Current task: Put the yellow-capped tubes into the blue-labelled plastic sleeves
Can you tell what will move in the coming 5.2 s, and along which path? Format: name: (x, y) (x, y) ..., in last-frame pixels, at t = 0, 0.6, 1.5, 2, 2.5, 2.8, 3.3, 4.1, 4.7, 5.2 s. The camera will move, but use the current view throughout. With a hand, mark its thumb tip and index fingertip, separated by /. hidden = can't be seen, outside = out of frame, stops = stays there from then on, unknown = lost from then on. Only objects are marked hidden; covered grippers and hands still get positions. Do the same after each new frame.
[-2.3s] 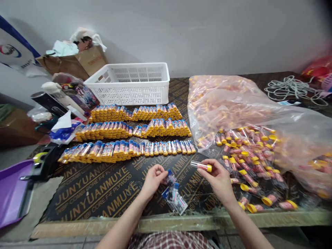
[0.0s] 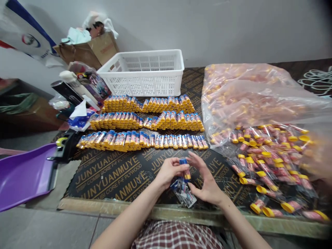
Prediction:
yellow-capped tube: hidden hidden (229, 167) (208, 164) (197, 166) (187, 168) (192, 180) (165, 142) hidden hidden
blue-labelled plastic sleeve: hidden hidden (182, 187) (181, 159) (179, 157) (180, 160) (191, 177) (165, 141) hidden hidden
left hand: (190, 165)/(186, 165) (159, 137)/(154, 134) (178, 179)/(181, 183) (182, 161)/(176, 157) (177, 154)/(175, 158) (182, 156)/(182, 157) (197, 177)/(195, 175) (172, 145)/(170, 143) (172, 147)/(168, 150) (179, 182)/(178, 185)
right hand: (191, 182)/(192, 155) (214, 168)/(212, 156) (226, 167)/(227, 167) (211, 171)/(210, 166) (204, 177)/(200, 165) (199, 178)/(191, 170) (196, 189)/(190, 163) (202, 175)/(210, 151) (243, 162)/(244, 158) (240, 160)/(245, 155)

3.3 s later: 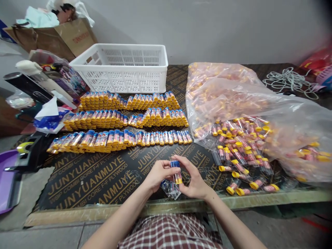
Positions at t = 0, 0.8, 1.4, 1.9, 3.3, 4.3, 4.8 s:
yellow-capped tube: (177, 174) (151, 139) hidden hidden hidden hidden hidden
blue-labelled plastic sleeve: (176, 170) (151, 138) hidden hidden hidden hidden hidden
yellow-capped tube: hidden hidden hidden (225, 150) (177, 161) (175, 175) (176, 173)
blue-labelled plastic sleeve: hidden hidden hidden (169, 183) (163, 155) (174, 171) (174, 170)
left hand: (181, 170)/(180, 168) (158, 142)/(156, 139) (158, 144)/(154, 146) (167, 177)/(166, 180) (160, 151)/(159, 155) (177, 170)/(176, 169) (179, 171)/(177, 170)
right hand: (182, 182)/(175, 157) (186, 167)/(193, 144) (222, 152)/(222, 148) (220, 151)/(224, 146) (184, 169)/(181, 161) (181, 184)/(173, 158) (181, 183)/(176, 156)

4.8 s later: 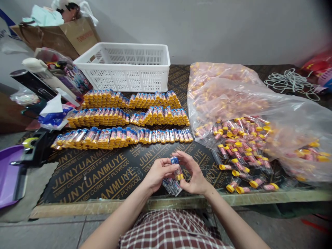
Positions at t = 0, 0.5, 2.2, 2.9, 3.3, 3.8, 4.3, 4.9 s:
yellow-capped tube: (177, 169) (156, 135) hidden hidden hidden hidden hidden hidden
blue-labelled plastic sleeve: (176, 167) (156, 134) hidden hidden hidden hidden hidden hidden
yellow-capped tube: hidden hidden hidden (244, 143) (188, 154) (180, 158) (174, 163) (178, 169)
blue-labelled plastic sleeve: hidden hidden (169, 182) (166, 180) (164, 158) (164, 152) (168, 155) (177, 165)
left hand: (181, 168)/(179, 167) (156, 133)/(152, 127) (169, 174)/(163, 176) (166, 171)/(160, 173) (165, 156)/(160, 154) (160, 148)/(159, 151) (170, 153)/(165, 151) (180, 163)/(179, 165)
right hand: (182, 180)/(178, 153) (187, 165)/(188, 146) unknown

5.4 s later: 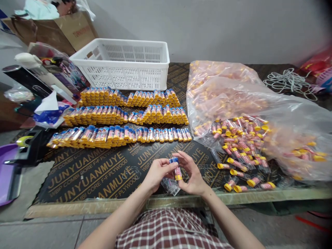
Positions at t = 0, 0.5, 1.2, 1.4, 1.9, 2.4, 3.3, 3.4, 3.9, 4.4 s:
yellow-capped tube: (177, 170) (161, 136) hidden hidden hidden hidden hidden hidden hidden hidden
blue-labelled plastic sleeve: (176, 167) (161, 134) hidden hidden hidden hidden hidden hidden hidden hidden
yellow-capped tube: hidden hidden hidden hidden (204, 156) (192, 160) (179, 166) (180, 166) (181, 164) (172, 162)
blue-labelled plastic sleeve: hidden hidden (169, 180) (169, 179) (167, 163) (165, 155) (164, 153) (162, 152) (163, 153) (166, 155)
left hand: (179, 164)/(178, 166) (166, 135)/(162, 134) (169, 168)/(163, 170) (167, 175)/(163, 177) (167, 161)/(160, 160) (165, 152)/(162, 153) (163, 148)/(161, 151) (162, 149)/(160, 151) (160, 149)/(159, 153) (167, 152)/(163, 151)
right hand: (180, 180)/(179, 153) (184, 166)/(193, 143) (232, 160)/(232, 158) (235, 164)/(235, 163) (204, 155)/(203, 149) (192, 160)/(189, 154) (177, 166)/(188, 145) (178, 165)/(189, 145) (178, 164)/(187, 145) (173, 170)/(179, 151)

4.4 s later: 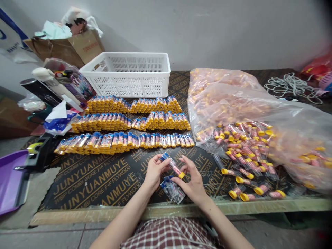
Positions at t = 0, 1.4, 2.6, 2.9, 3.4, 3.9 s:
yellow-capped tube: (175, 168) (169, 152) hidden hidden hidden hidden
blue-labelled plastic sleeve: (169, 161) (169, 149) hidden hidden hidden hidden
yellow-capped tube: hidden hidden (208, 153) (192, 164) (185, 164) (175, 166)
blue-labelled plastic sleeve: hidden hidden (173, 186) (170, 171) (166, 156) (168, 159)
left hand: (170, 159)/(166, 157) (175, 148)/(170, 147) (169, 182)/(167, 183) (170, 168)/(163, 167) (167, 154)/(165, 155) (168, 154)/(166, 156)
right hand: (176, 177)/(182, 158) (184, 178)/(192, 151) (207, 156)/(208, 152) (195, 169)/(194, 162) (191, 174)/(188, 164) (186, 177)/(180, 168)

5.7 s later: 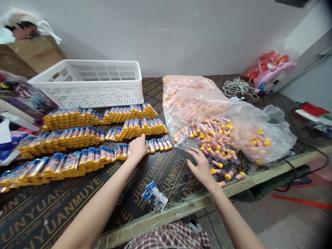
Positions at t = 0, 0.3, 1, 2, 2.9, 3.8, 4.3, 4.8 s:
yellow-capped tube: hidden hidden (183, 156) (164, 167) (152, 177) (160, 183) (152, 144) hidden
blue-labelled plastic sleeve: hidden hidden (151, 193) (145, 166) (148, 169) (156, 176) (151, 142) hidden
left hand: (149, 143)/(145, 139) (151, 170)/(147, 174) (147, 186)/(149, 189) (145, 165)/(144, 168) (147, 164)/(150, 167) (161, 176)/(162, 178) (153, 141)/(149, 137) (156, 166)/(156, 164)
right hand: (190, 159)/(186, 151) (202, 150)/(201, 145) (187, 155)/(185, 151) (170, 173)/(168, 168) (162, 184)/(154, 180) (165, 191)/(160, 165) (174, 171)/(174, 154) (198, 140)/(197, 138)

